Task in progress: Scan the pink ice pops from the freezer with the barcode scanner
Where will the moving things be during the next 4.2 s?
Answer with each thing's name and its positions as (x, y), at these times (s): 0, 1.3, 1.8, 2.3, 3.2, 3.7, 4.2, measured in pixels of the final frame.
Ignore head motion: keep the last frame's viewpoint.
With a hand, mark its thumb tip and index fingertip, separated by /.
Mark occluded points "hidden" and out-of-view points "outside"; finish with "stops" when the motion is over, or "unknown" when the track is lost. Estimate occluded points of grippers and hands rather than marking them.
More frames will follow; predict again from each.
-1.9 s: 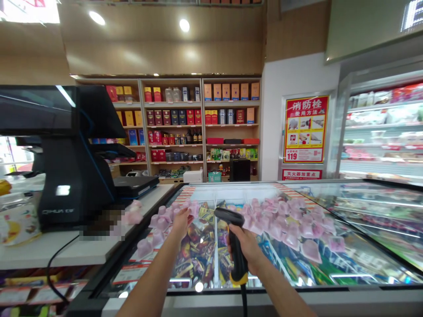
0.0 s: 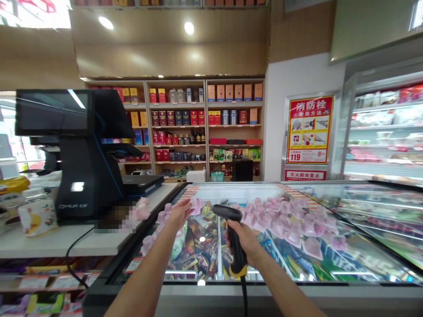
black and yellow barcode scanner: (234, 238) (262, 216) (245, 226) (243, 235) (250, 228) (234, 244) (246, 234)
pink ice pop cup: hidden hidden hidden hidden hidden (190, 210) (199, 218)
left hand: (189, 198)/(192, 197) (212, 207)/(209, 203) unknown
right hand: (230, 220)/(226, 227) (259, 204)/(257, 211) (242, 211)/(239, 223) (237, 219)/(234, 228) (246, 215)/(244, 226) (229, 225)/(225, 234) (242, 219)/(240, 229)

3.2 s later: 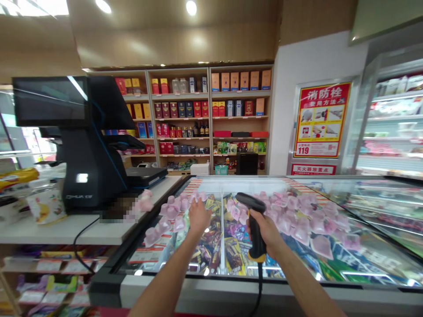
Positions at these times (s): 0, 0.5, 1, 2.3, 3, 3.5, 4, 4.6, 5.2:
black and yellow barcode scanner: (255, 225) (238, 242) (251, 231) (235, 239) (254, 225) (260, 223) (232, 240) (234, 246) (264, 225)
pink ice pop cup: hidden (192, 204) (201, 212) hidden hidden hidden hidden hidden hidden
pink ice pop cup: hidden hidden hidden (189, 205) (207, 214) (221, 211) hidden hidden hidden
pink ice pop cup: (151, 237) (151, 237) (151, 237) (151, 237) (151, 237) (151, 237) (171, 220) (191, 203) (224, 212)
left hand: (211, 210)/(202, 200) (189, 202)/(191, 200) (201, 206)/(200, 203) (185, 202)/(187, 201) (204, 205)/(202, 204) (218, 208)/(214, 205) unknown
right hand: (251, 211)/(248, 222) (233, 221)/(228, 230) (246, 215)/(244, 226) (231, 221)/(227, 231) (249, 212)/(247, 223) (256, 210)/(253, 220) (226, 225)/(226, 238) (228, 226)/(225, 243) (259, 211)/(256, 222)

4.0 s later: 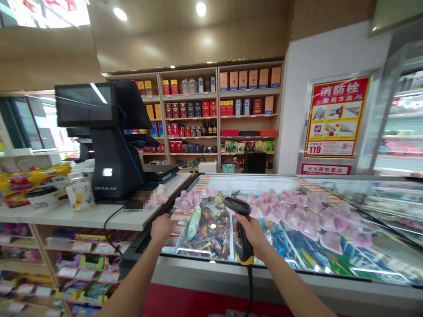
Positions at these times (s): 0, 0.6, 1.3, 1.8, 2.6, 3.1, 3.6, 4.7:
black and yellow barcode scanner: (243, 229) (244, 233) (273, 218) (258, 215) (248, 232) (256, 231) (262, 216) (237, 235)
pink ice pop cup: (185, 211) (202, 197) (233, 206) hidden hidden hidden hidden hidden
pink ice pop cup: hidden hidden hidden (180, 201) (203, 197) (214, 196) (220, 208) hidden
right hand: (237, 215)/(237, 227) (239, 216)/(236, 231) (268, 204)/(265, 215) (254, 202)/(252, 214) (243, 216)/(241, 228) (251, 214)/(247, 223) (256, 203)/(256, 212) (230, 219)/(230, 231)

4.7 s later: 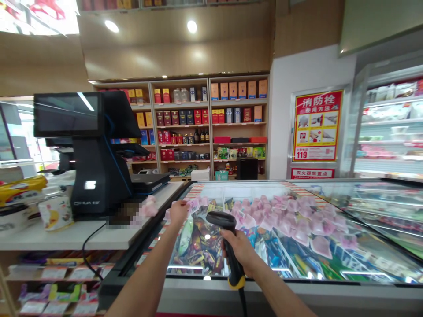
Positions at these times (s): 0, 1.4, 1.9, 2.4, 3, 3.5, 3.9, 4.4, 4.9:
black and yellow barcode scanner: (230, 247) (242, 224) (230, 241) (254, 223) (244, 223) (226, 235) (231, 242) (246, 225) (243, 219)
pink ice pop cup: hidden (186, 203) (195, 203) (209, 218) hidden hidden hidden hidden hidden
pink ice pop cup: hidden hidden hidden hidden (170, 213) (182, 209) (192, 205) (220, 213) hidden
right hand: (222, 230)/(222, 243) (238, 211)/(236, 220) (224, 223)/(223, 237) (249, 209)/(247, 219) (240, 210)/(237, 219) (221, 220)/(220, 233) (225, 224)/(223, 237) (242, 211)/(238, 220) (240, 206)/(236, 215)

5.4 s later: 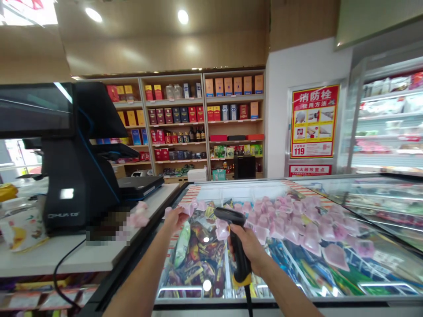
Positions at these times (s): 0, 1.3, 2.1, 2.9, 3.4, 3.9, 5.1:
black and yellow barcode scanner: (237, 245) (242, 226) (230, 231) (243, 227) (239, 224) (229, 232) (233, 220)
pink ice pop cup: (188, 209) (204, 224) hidden hidden hidden hidden hidden
pink ice pop cup: hidden hidden (196, 203) (211, 220) hidden hidden hidden
left hand: (186, 205)/(187, 204) (204, 216)/(202, 213) (190, 199)/(191, 199) (212, 216)/(210, 212) (206, 197)/(204, 193) (188, 195)/(190, 194) (188, 207)/(186, 200)
right hand: (232, 224)/(229, 237) (236, 211)/(237, 222) (225, 213)/(223, 226) (237, 210)/(234, 221) (234, 209)/(232, 219) (225, 214)/(221, 226) (228, 206)/(226, 213)

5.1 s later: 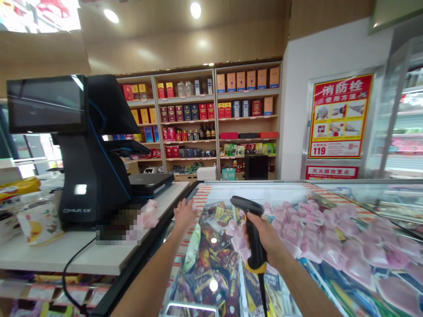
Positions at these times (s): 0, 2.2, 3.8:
black and yellow barcode scanner: (254, 232) (252, 279) (262, 261)
left hand: (199, 210)/(197, 201) (180, 219)/(181, 216) (190, 210)/(190, 208)
right hand: (248, 214)/(245, 222) (244, 248)/(240, 267) (254, 237)/(249, 254)

